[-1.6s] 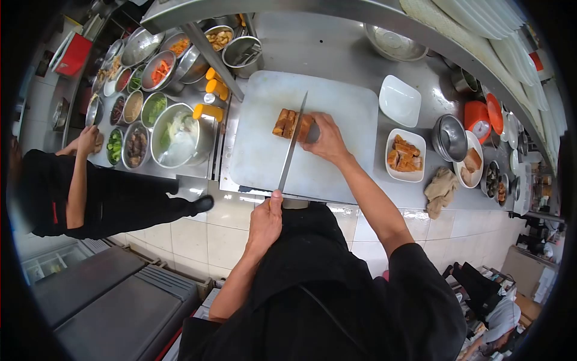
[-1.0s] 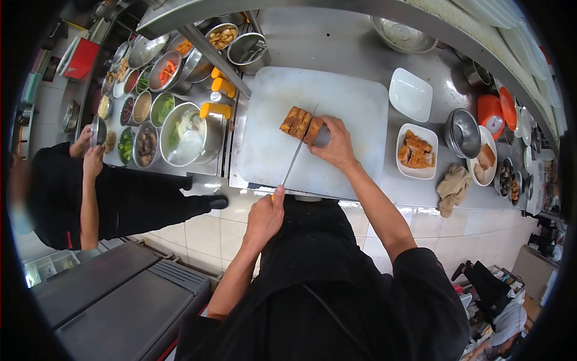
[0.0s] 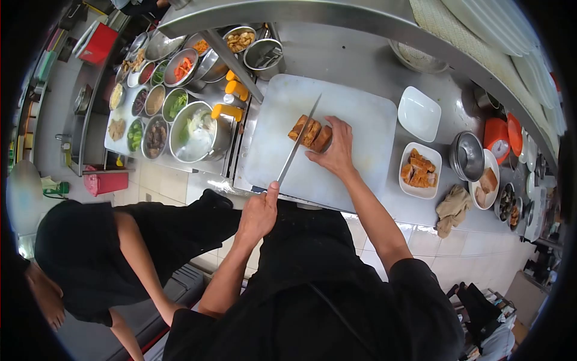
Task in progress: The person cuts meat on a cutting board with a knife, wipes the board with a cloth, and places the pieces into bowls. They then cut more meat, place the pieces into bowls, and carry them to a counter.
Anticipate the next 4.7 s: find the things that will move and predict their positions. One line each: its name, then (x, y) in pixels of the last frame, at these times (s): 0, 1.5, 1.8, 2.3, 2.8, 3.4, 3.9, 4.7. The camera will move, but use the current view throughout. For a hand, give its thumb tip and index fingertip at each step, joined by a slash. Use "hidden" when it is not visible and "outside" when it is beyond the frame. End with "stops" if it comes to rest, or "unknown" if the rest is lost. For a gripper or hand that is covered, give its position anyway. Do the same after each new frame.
long knife with yellow handle: (292, 155) (292, 167) (270, 169) (279, 165) (292, 149) (258, 166) (283, 170) (310, 164)
roast pork belly block: (310, 134) (308, 132) (306, 131) (305, 131) (300, 130) (297, 125) (288, 119) (288, 119)
left hand: (276, 180)/(270, 205) (276, 187)/(270, 207) (249, 193)/(246, 218) (260, 183)/(255, 208) (278, 161)/(272, 186) (238, 194)/(239, 222) (260, 196)/(260, 222) (292, 182)/(280, 202)
right hand: (312, 145)/(327, 118) (312, 144)/(323, 118) (304, 143)/(315, 112) (306, 140)/(313, 117) (306, 140)/(312, 116) (303, 139)/(313, 110) (325, 159)/(323, 134) (324, 155)/(333, 139)

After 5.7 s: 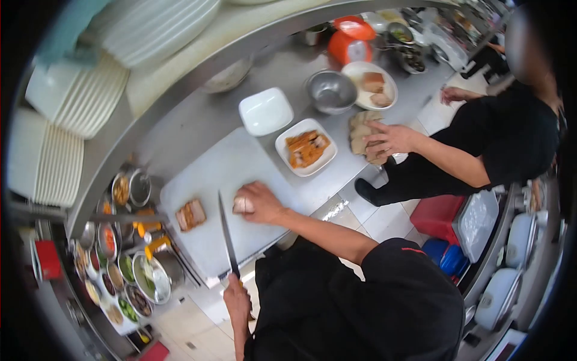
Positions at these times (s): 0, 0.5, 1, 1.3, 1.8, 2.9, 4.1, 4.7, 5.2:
long knife with yellow handle: (228, 244) (240, 235) (239, 237) (240, 236) (235, 243) (249, 231) (201, 278) (220, 254) (230, 246)
pork belly slice: (243, 205) (244, 204) (243, 206) (243, 204) (245, 204) (243, 203) (251, 176) stops
left hand: (229, 271)/(244, 290) (236, 263)/(247, 279) (236, 261)/(246, 282) (238, 261)/(248, 281) (231, 272)/(247, 292) (245, 258)/(254, 278) (208, 303)/(229, 313) (222, 282)/(240, 293) (234, 273)/(244, 286)
right hand: (243, 212)/(239, 194) (245, 210)/(241, 193) (244, 212)/(239, 197) (244, 212)/(240, 196) (379, 83)/(398, 67) (259, 212)/(254, 190) (207, 199)/(194, 188) (231, 223)/(222, 208) (231, 224)/(222, 209)

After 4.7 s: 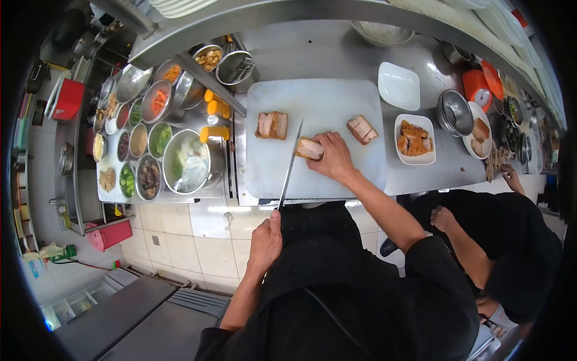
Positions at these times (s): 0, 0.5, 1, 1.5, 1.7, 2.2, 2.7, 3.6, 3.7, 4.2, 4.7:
long knife with yellow handle: (287, 180) (298, 179) (292, 173) (287, 170) (291, 168) (304, 175) (305, 173) (250, 187) (250, 188) (276, 184) (280, 184)
pork belly slice: (310, 148) (309, 149) (308, 143) (310, 144) (312, 147) (310, 145) (309, 145) (335, 155) stops
pork belly slice: hidden hidden hidden hidden hidden hidden hidden hidden (296, 132) (290, 160) (288, 160)
left hand: (274, 210)/(277, 229) (289, 207)/(282, 224) (278, 199)/(275, 222) (275, 192)/(273, 215) (277, 196)/(277, 223) (289, 202)/(284, 225) (292, 195)/(285, 218) (240, 222)/(251, 242) (240, 223)/(252, 243) (263, 211)/(264, 233) (267, 210)/(264, 229)
right hand: (315, 157)/(316, 139) (313, 159)/(316, 140) (307, 151)/(311, 130) (308, 155)/(314, 132) (318, 164)/(322, 141) (320, 160)/(325, 142) (319, 159)/(323, 141) (293, 127)/(280, 114) (305, 137)/(291, 121) (291, 170)/(294, 149) (292, 170)/(295, 152)

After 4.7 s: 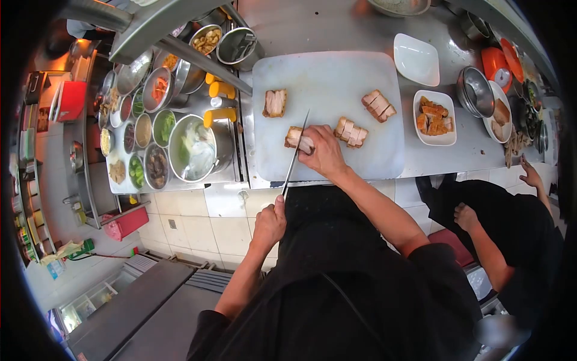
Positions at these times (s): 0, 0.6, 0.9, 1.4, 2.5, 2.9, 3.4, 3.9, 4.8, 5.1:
long knife with yellow handle: (292, 165) (291, 180) (289, 172) (284, 163) (249, 171) (272, 148) (278, 149) (270, 147) (269, 141) (278, 151)
roast pork belly block: (275, 103) (275, 103) (275, 103) (275, 103) (283, 108) (289, 117) (289, 118) (286, 118) (283, 118) (287, 118)
pork belly slice: (299, 140) (300, 140) (300, 140) (296, 137) (311, 152) stops
left hand: (278, 194)/(276, 213) (275, 211)/(272, 231) (273, 205)/(273, 225) (272, 193)/(271, 215) (242, 198)/(251, 223) (256, 179)/(259, 202) (265, 175)/(264, 196) (251, 177)/(255, 201) (257, 163)/(261, 192) (261, 180)/(262, 206)
right hand: (304, 150)/(306, 131) (309, 153)/(313, 134) (306, 153)/(313, 131) (296, 147)/(297, 128) (284, 117)/(283, 103) (295, 126)/(296, 107) (293, 125)/(294, 107) (286, 124)/(286, 103) (287, 126)/(290, 102) (298, 132)/(300, 108)

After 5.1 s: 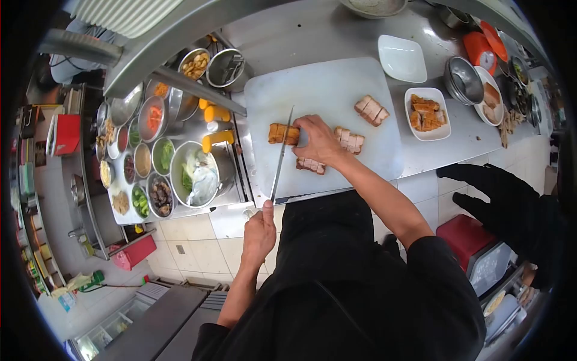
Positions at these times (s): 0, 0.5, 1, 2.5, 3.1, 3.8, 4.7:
long knife with yellow handle: (279, 168) (285, 162) (241, 222) (240, 179) stops
roast pork belly block: (284, 134) (284, 132) (277, 134) (313, 160) (348, 141) (370, 112) (407, 58)
left hand: (266, 199)/(270, 223) (275, 188)/(276, 209) (228, 252)/(238, 272) (304, 161)/(301, 156) (338, 142)/(334, 136) (358, 109)/(356, 102) (402, 65)/(389, 43)
right hand: (296, 147)/(295, 124) (296, 143)/(295, 124) (277, 144)/(270, 116) (318, 166)/(326, 157) (354, 147)/(361, 143) (368, 123)/(378, 120) (408, 72)/(414, 47)

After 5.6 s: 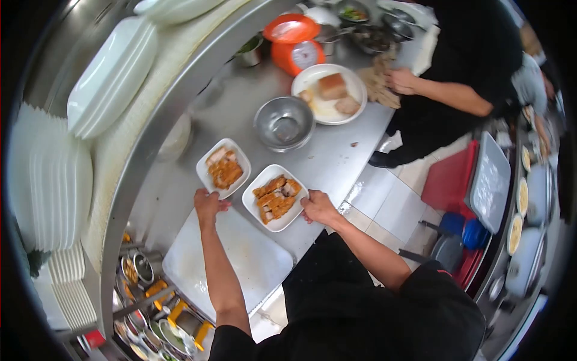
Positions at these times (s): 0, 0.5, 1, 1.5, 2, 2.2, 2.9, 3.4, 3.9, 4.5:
roast pork belly block: (225, 168) (236, 176) (331, 211) (480, 204) (517, 157) (522, 140) (520, 127) (525, 126) stops
white square bowl: (224, 168) (231, 172) (314, 206) (473, 200) (516, 156) (521, 139) (520, 127) (525, 126) stops
white square bowl of chopped pork: (275, 198) (351, 214) (443, 227) (494, 261) (500, 261) (507, 233) (525, 145) (520, 131) stops
left hand: (216, 190)/(214, 189) (225, 189)/(225, 184) (290, 231)/(284, 224) (460, 196)/(457, 194) (510, 150)/(507, 150) (516, 136)/(514, 136) (519, 125)/(516, 127) (503, 116)/(501, 121) (447, 177)/(439, 181) (426, 182)/(419, 185)
right hand: (304, 198)/(302, 201) (374, 229)/(367, 235) (448, 249)/(442, 248) (488, 272)/(484, 269) (496, 271)/(494, 268) (506, 242)/(503, 239) (522, 156)/(520, 154) (516, 134)/(514, 132) (508, 121)/(503, 122) (459, 176)/(457, 175)

